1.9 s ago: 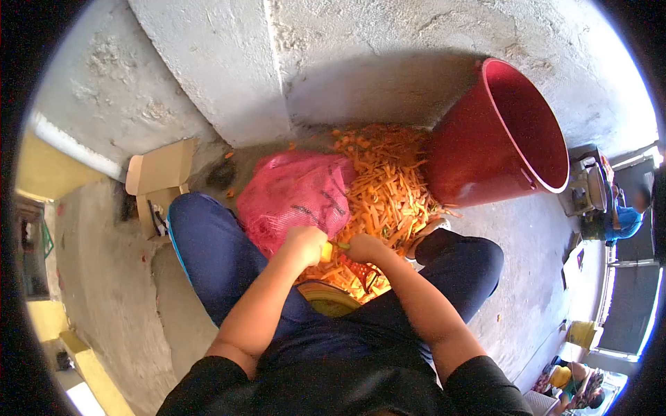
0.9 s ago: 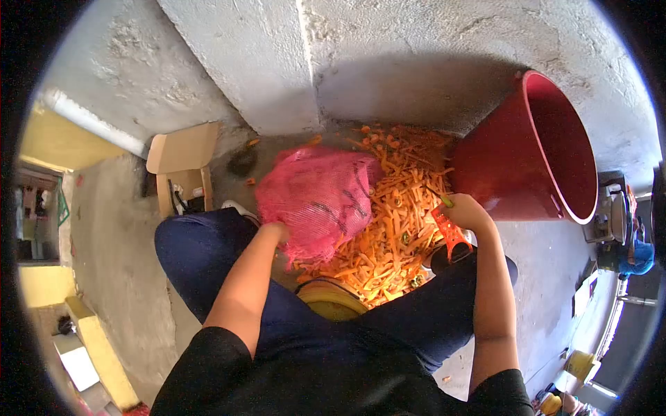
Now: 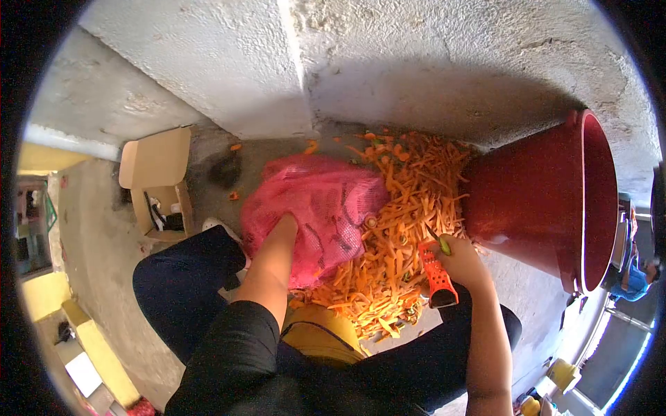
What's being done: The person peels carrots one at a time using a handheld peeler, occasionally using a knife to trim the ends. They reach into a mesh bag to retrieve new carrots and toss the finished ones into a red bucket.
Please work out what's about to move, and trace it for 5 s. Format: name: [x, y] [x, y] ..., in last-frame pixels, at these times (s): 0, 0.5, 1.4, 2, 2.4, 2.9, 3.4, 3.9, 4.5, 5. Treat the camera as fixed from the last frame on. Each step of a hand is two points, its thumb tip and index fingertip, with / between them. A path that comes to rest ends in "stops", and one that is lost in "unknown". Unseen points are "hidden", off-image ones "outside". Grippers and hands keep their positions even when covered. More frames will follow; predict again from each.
orange plastic peeler: [437, 275] [440, 274] [433, 298] [417, 350] [404, 359] [414, 351] [353, 370] [443, 320] [368, 359] [363, 370]
small knife with yellow-green handle: [440, 241] [443, 241] [458, 276] [473, 340] [460, 350] [461, 333] [398, 359] [494, 322] [415, 348] [420, 361]
carrot: hidden hidden [296, 415] [353, 393] [343, 370] [337, 366] [343, 365] [348, 362] [350, 360] [340, 364]
left hand: [305, 212]/[303, 207] [299, 224]/[299, 214] [243, 412]/[281, 395] [348, 402]/[371, 370] [340, 364]/[363, 353] [334, 347]/[358, 355] [340, 341]/[364, 344] [345, 348]/[367, 347] [350, 341]/[371, 340] [341, 343]/[368, 344]
right hand: [433, 247]/[442, 249] [438, 248]/[445, 250] [440, 279]/[436, 276] [440, 337]/[432, 329] [427, 349]/[421, 337] [432, 332]/[421, 326] [363, 358]/[375, 346] [463, 314]/[469, 308] [385, 345]/[402, 337] [376, 361]/[389, 347]

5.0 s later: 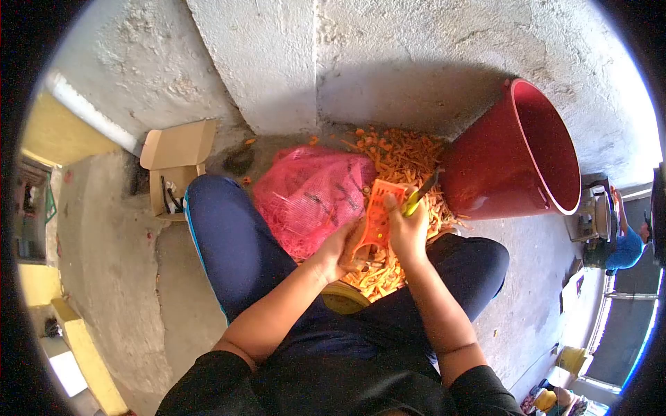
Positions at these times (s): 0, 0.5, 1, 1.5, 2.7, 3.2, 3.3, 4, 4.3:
orange plastic peeler: [378, 218] [427, 181] [367, 227] [407, 194] [367, 228] [392, 213] [376, 224] [420, 185] [415, 194]
small knife with yellow-green handle: [418, 196] [456, 175] [402, 207] [447, 180] [402, 208] [435, 197] [416, 207] [448, 182] [452, 186]
carrot: [356, 248] [364, 254] [359, 260] [360, 253] [359, 260] [357, 249] [352, 248] [364, 264] [361, 248]
left hand: [357, 218]/[377, 222] [360, 230]/[378, 243] [357, 223]/[374, 226] [360, 228]/[376, 235] [358, 225]/[377, 231] [355, 227]/[371, 230] [356, 226]/[374, 229] [361, 233]/[379, 246] [354, 222]/[372, 230]
right hand: [387, 197]/[393, 190] [437, 166]/[439, 170] [375, 206]/[384, 196] [420, 178]/[423, 178] [379, 205]/[384, 200] [406, 194]/[411, 190] [388, 202]/[392, 195] [430, 175]/[436, 179] [428, 178]/[430, 178]

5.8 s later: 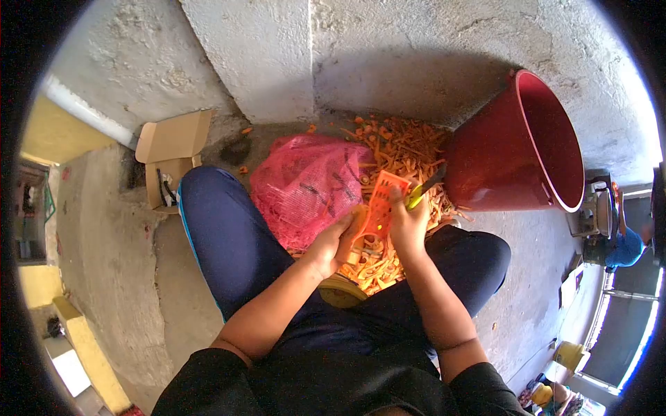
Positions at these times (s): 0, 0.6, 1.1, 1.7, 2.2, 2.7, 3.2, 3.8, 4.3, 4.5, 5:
orange plastic peeler: [380, 210] [411, 177] [362, 222] [405, 188] [419, 176] [415, 187] [394, 194] [393, 215] [390, 255] [386, 259] [375, 259]
small knife with yellow-green handle: [423, 190] [437, 174] [401, 203] [448, 178] [448, 176] [455, 179] [429, 184] [408, 193] [381, 228] [375, 231] [370, 229]
carrot: [351, 235] [362, 251] [352, 254] [356, 245] [365, 254] [356, 243] [358, 253] [350, 243] [346, 224] stops
left hand: [348, 214]/[367, 214] [355, 227]/[372, 232] [347, 218]/[367, 219] [353, 221]/[372, 226] [359, 230]/[379, 242] [371, 238]/[373, 225] [355, 223]/[373, 239] [365, 248]/[363, 224] [353, 231]/[340, 222] [354, 232]/[343, 225] [357, 233]/[346, 229]
right hand: [396, 186]/[398, 183] [425, 161]/[429, 163] [374, 199]/[380, 193] [421, 173]/[424, 173] [435, 163]/[441, 166] [428, 172]/[430, 169] [410, 175]/[415, 174] [393, 195]/[399, 188] [374, 240]/[372, 226] [368, 242]/[371, 231] [364, 233]/[367, 226]

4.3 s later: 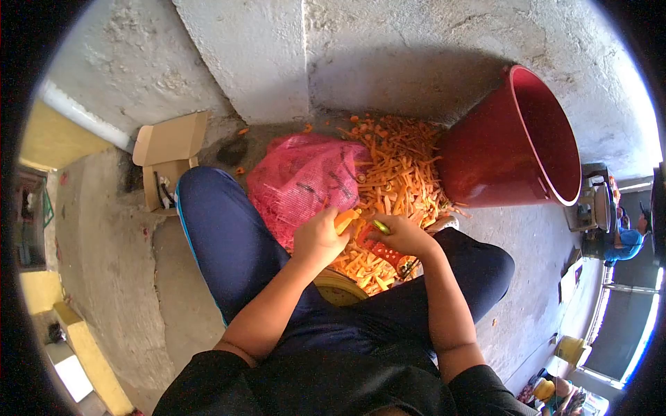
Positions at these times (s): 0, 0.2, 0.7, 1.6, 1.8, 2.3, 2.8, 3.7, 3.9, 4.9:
orange plastic peeler: [387, 252] [383, 255] [372, 256] [380, 244] [377, 245] [377, 255] [379, 260] [379, 260] [380, 258] [438, 230]
small knife with yellow-green handle: [378, 225] [372, 228] [367, 226] [390, 195] [386, 208] [370, 223] [373, 229] [375, 227] [375, 224] [449, 201]
carrot: [342, 222] [345, 224] [347, 223] [361, 221] [358, 228] [347, 213] [352, 220] [360, 226] [360, 226] [336, 224]
left hand: [349, 229]/[337, 219] [350, 229]/[339, 222] [354, 230]/[342, 226] [361, 234]/[362, 210] [358, 244]/[358, 215] [352, 228]/[347, 208] [352, 232]/[348, 215] [354, 240]/[354, 220] [359, 241]/[360, 219] [353, 228]/[348, 225]
right hand: [370, 236]/[369, 223] [365, 239]/[367, 228] [360, 230]/[363, 223] [370, 210]/[365, 207] [374, 211]/[374, 206] [371, 232]/[370, 218] [372, 233]/[374, 228] [372, 232]/[373, 226] [371, 229]/[373, 224] [444, 208]/[446, 208]

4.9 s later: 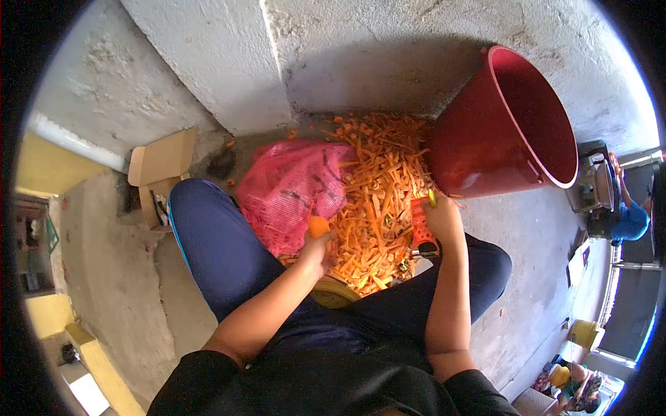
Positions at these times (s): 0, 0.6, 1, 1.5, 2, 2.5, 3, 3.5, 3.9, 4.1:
orange plastic peeler: [421, 227] [428, 227] [418, 205] [403, 189] [393, 182] [390, 178] stops
small knife with yellow-green handle: [431, 196] [436, 197] [417, 172] [395, 159] [381, 157] [379, 156] [376, 160] [376, 163] [377, 157] [376, 155]
carrot: [318, 228] [528, 102] hidden hidden hidden hidden hidden hidden hidden hidden
left hand: [335, 231]/[330, 229] [357, 150]/[351, 140] [277, 220]/[284, 216] [291, 216]/[292, 217] [289, 206]/[287, 207] [283, 202]/[282, 202] [276, 209]/[275, 206] [275, 211]/[274, 205] [270, 211]/[272, 203] [263, 213]/[269, 204]
right hand: [425, 203]/[429, 203] [431, 202]/[438, 203] [411, 182]/[417, 180] [392, 166]/[396, 165] [382, 162]/[388, 160] [380, 161]/[386, 159] [377, 163]/[383, 162] [378, 167]/[383, 164] [379, 163]/[384, 159] [376, 161]/[382, 157]

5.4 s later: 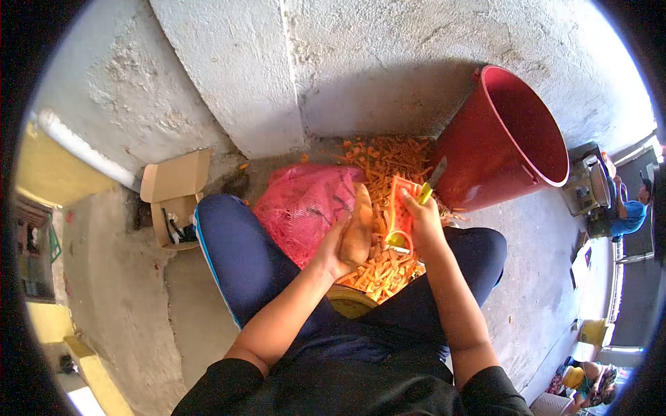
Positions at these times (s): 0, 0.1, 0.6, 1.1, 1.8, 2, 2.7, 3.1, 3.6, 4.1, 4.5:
orange plastic peeler: [401, 211] [387, 218] [363, 225] [405, 182] [415, 187] [377, 212] [420, 168] [422, 179] [369, 226] [363, 228] [380, 202]
small knife with yellow-green handle: [431, 184] [419, 188] [389, 204] [427, 169] [457, 181] [419, 197] [444, 165] [453, 170] [409, 200] [396, 208] [411, 186]
long carrot: [357, 227] [361, 230] [360, 255] [371, 248] [354, 228] [356, 227] [369, 248] [356, 237] [358, 257] [359, 253] [361, 258]
left hand: [352, 214]/[373, 213] [354, 218]/[375, 219] [356, 221]/[372, 221] [365, 229]/[381, 230] [345, 213]/[363, 218] [351, 215]/[370, 216] [363, 229]/[379, 233] [371, 251]/[359, 222] [355, 218]/[374, 221] [353, 214]/[373, 216] [353, 217]/[375, 227]
right hand: [402, 191]/[401, 189] [387, 195]/[389, 192] [365, 204]/[374, 194] [412, 166]/[418, 164] [426, 170]/[432, 165] [386, 193]/[392, 186] [428, 156]/[438, 153] [430, 162]/[437, 161] [377, 201]/[383, 195] [369, 207]/[378, 198] [387, 183]/[399, 177]

